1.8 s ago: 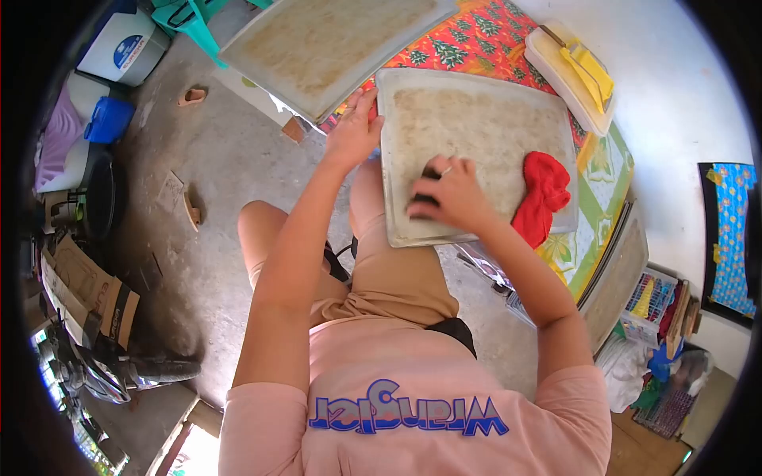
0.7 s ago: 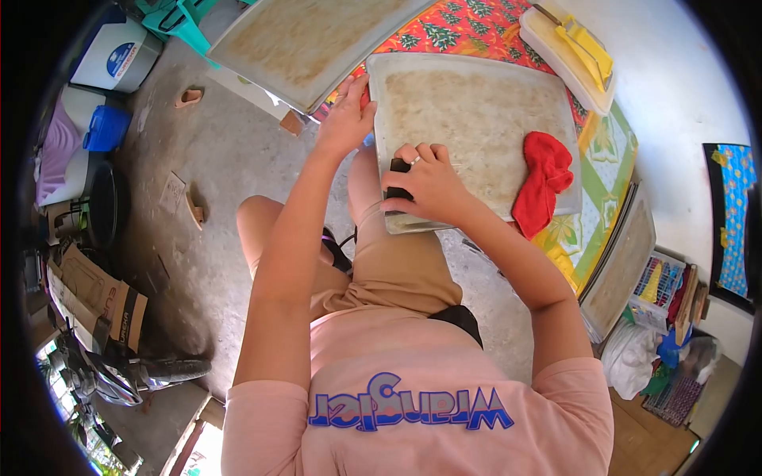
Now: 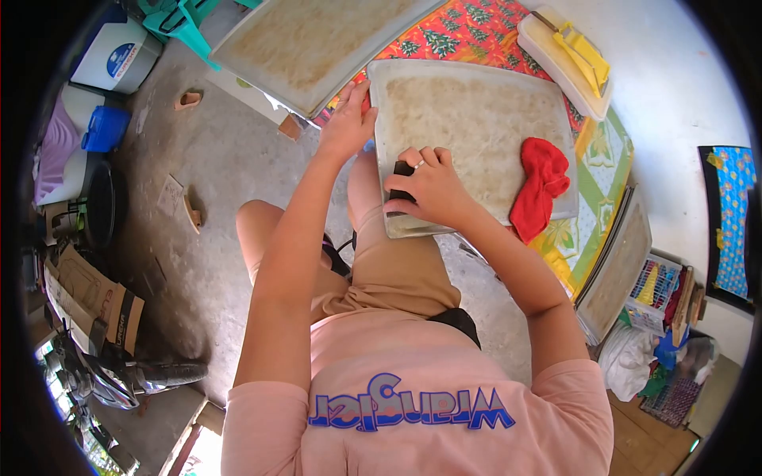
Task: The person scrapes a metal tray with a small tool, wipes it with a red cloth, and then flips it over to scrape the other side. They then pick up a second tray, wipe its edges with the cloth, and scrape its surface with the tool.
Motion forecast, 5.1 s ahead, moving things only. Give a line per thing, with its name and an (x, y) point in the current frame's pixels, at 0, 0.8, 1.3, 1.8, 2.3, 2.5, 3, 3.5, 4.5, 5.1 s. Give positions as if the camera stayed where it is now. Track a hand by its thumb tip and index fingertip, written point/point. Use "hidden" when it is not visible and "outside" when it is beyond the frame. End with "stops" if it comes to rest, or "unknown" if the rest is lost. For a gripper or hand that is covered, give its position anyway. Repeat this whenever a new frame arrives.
small black scraper: (401, 186) (456, 131) (453, 142) (482, 92) (548, 123) (542, 123) (555, 112) (552, 111) (508, 148) (496, 161)
right hand: (388, 211)/(395, 196) (447, 131)/(460, 120) (435, 151)/(447, 137) (466, 89)/(485, 87) (537, 115)/(550, 117) (532, 118)/(546, 118) (546, 106)/(561, 106) (540, 106)/(554, 105) (489, 153)/(505, 144) (474, 168)/(488, 158)

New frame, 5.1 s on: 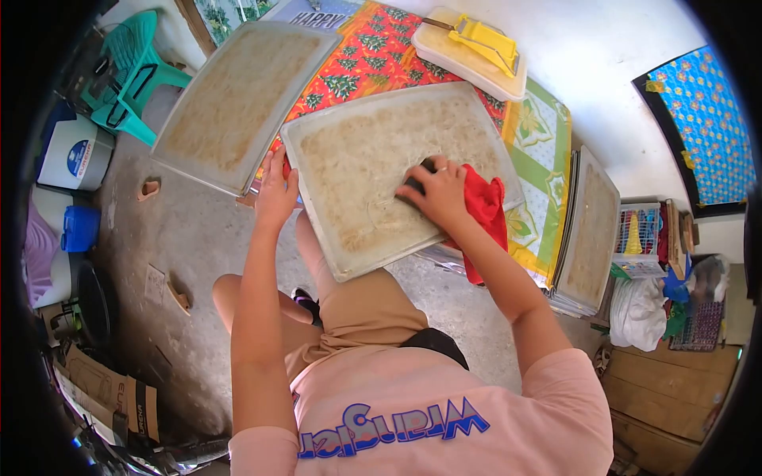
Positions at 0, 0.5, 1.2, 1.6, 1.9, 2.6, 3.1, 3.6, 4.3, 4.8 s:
small black scraper: (417, 181) (421, 173) (412, 172) (396, 197) (399, 188) (389, 192) (361, 203) (356, 207) (438, 150) (381, 193)
left hand: (294, 172)/(281, 147) (330, 240)/(309, 213) (330, 238)/(311, 210) (328, 240)/(311, 211) (329, 239)/(311, 212) (327, 238)/(312, 211) (329, 237)/(309, 209) (329, 240)/(311, 207) (330, 237)/(310, 209) (331, 242)/(312, 214)
right hand: (397, 196)/(409, 181) (405, 183)/(416, 170) (398, 192)/(406, 177) (386, 211)/(392, 193) (389, 205)/(396, 188) (371, 212)/(383, 190) (350, 231)/(355, 211) (349, 233)/(351, 213) (429, 141)/(450, 131) (375, 202)/(381, 174)

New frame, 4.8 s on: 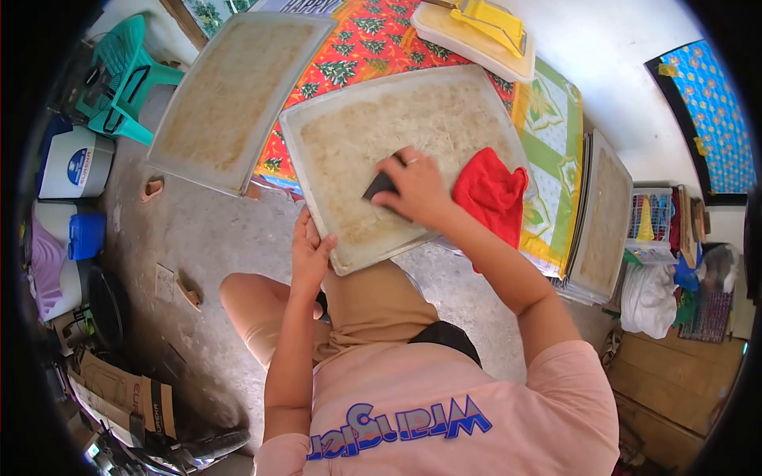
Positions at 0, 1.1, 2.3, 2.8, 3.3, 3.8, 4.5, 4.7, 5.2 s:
red cloth: (491, 199) (484, 210) (363, 154) stops
small black scraper: (385, 186) (542, 170) (440, 195) (455, 237) (455, 233) (452, 221) (416, 245) (419, 256) (406, 249)
left hand: (335, 239)/(314, 210) (466, 208)/(465, 197) (340, 172)/(324, 153) stops
right hand: (379, 196)/(384, 165) (538, 157)/(561, 158) (429, 196)/(456, 170) (472, 248)/(458, 229) (465, 250)/(446, 235) (460, 237)/(442, 221) (428, 263)/(406, 250) (428, 272)/(407, 258) (415, 268)/(396, 251)

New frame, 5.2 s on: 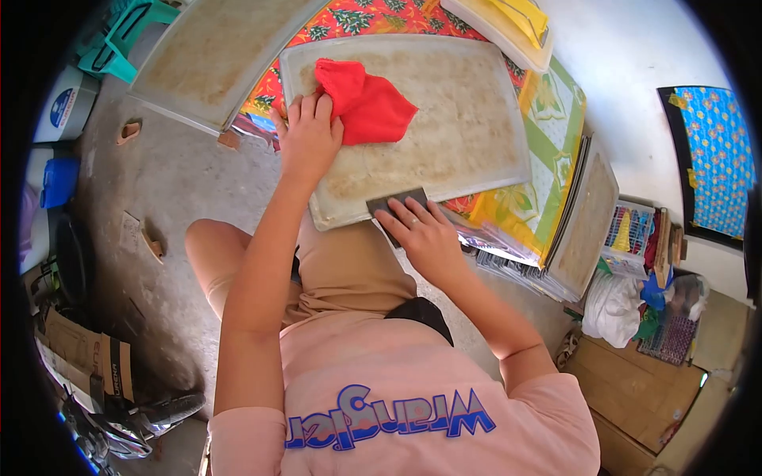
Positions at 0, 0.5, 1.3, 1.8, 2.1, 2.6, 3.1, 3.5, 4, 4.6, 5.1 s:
small black scraper: (396, 211) (431, 212) (419, 217) (391, 217) (471, 175) (451, 121) (494, 90) (486, 88) (502, 84) (530, 125) (526, 120)
right hand: (403, 232)/(385, 211) (444, 229)/(415, 215) (428, 235)/(401, 221) (395, 247)/(372, 229) (470, 189)/(459, 165) (463, 137)/(454, 118) (489, 94)/(485, 93) (491, 94)/(489, 94) (503, 91)/(504, 90) (538, 118)/(549, 100) (533, 116)/(533, 103)

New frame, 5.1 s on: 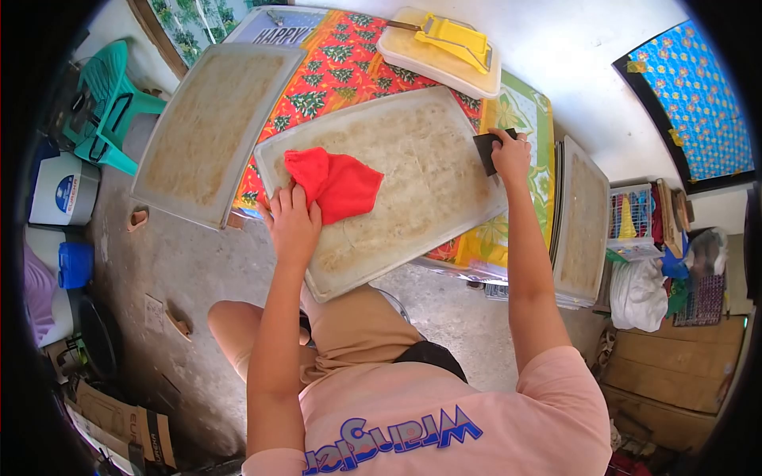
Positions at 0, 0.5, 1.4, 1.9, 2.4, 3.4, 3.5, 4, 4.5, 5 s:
small black scraper: (491, 150) (449, 131) (447, 122) (459, 117) (453, 114) (432, 127) (438, 125) (436, 124) (480, 188) (480, 186)
right hand: (495, 144)/(493, 131) (443, 131)/(452, 119) (442, 124)/(446, 113) (449, 114)/(458, 104) (444, 111)/(452, 103) (427, 129)/(433, 116) (428, 127)/(434, 116) (421, 128)/(429, 117) (465, 184)/(474, 173) (465, 201)/(466, 187)

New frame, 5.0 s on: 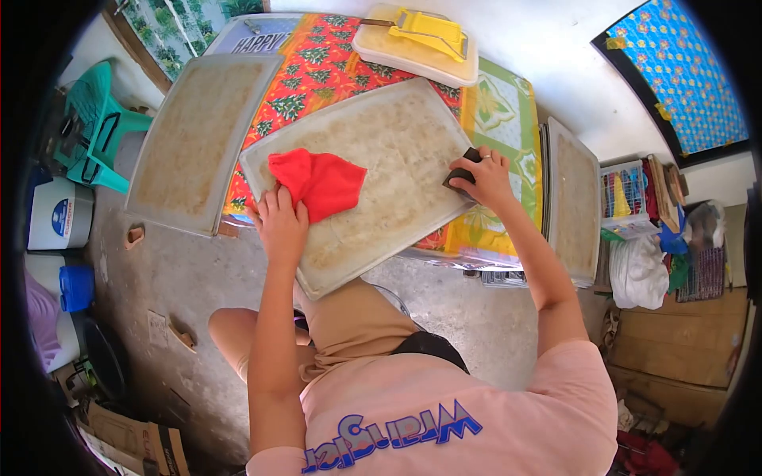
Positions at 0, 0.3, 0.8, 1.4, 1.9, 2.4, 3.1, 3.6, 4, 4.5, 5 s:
red cloth: (318, 182) (318, 182) (318, 182) (318, 182) (318, 182) (294, 193) (420, 103) (475, 185) (496, 214) (405, 121) (322, 241)
small black scraper: (463, 173) (452, 175) (489, 171) (479, 177) (495, 137) stops
left hand: (298, 204)/(284, 188) (299, 204)/(284, 188) (299, 204)/(283, 188) (299, 204)/(283, 188) (301, 209)/(280, 189) (296, 276)/(286, 260) (293, 256)/(279, 241) (289, 253)/(268, 240) (285, 261)/(278, 245) (294, 280)/(280, 253) (274, 267)/(285, 258)
right hand: (450, 189)/(450, 174) (444, 193)/(441, 180) (477, 185)/(477, 172) (470, 182)/(472, 169) (503, 130)/(515, 129) (299, 206)/(303, 168) (375, 97)/(393, 78) (433, 172)/(460, 159) (485, 212)/(502, 183) (364, 106)/(381, 88) (285, 278)/(272, 252)

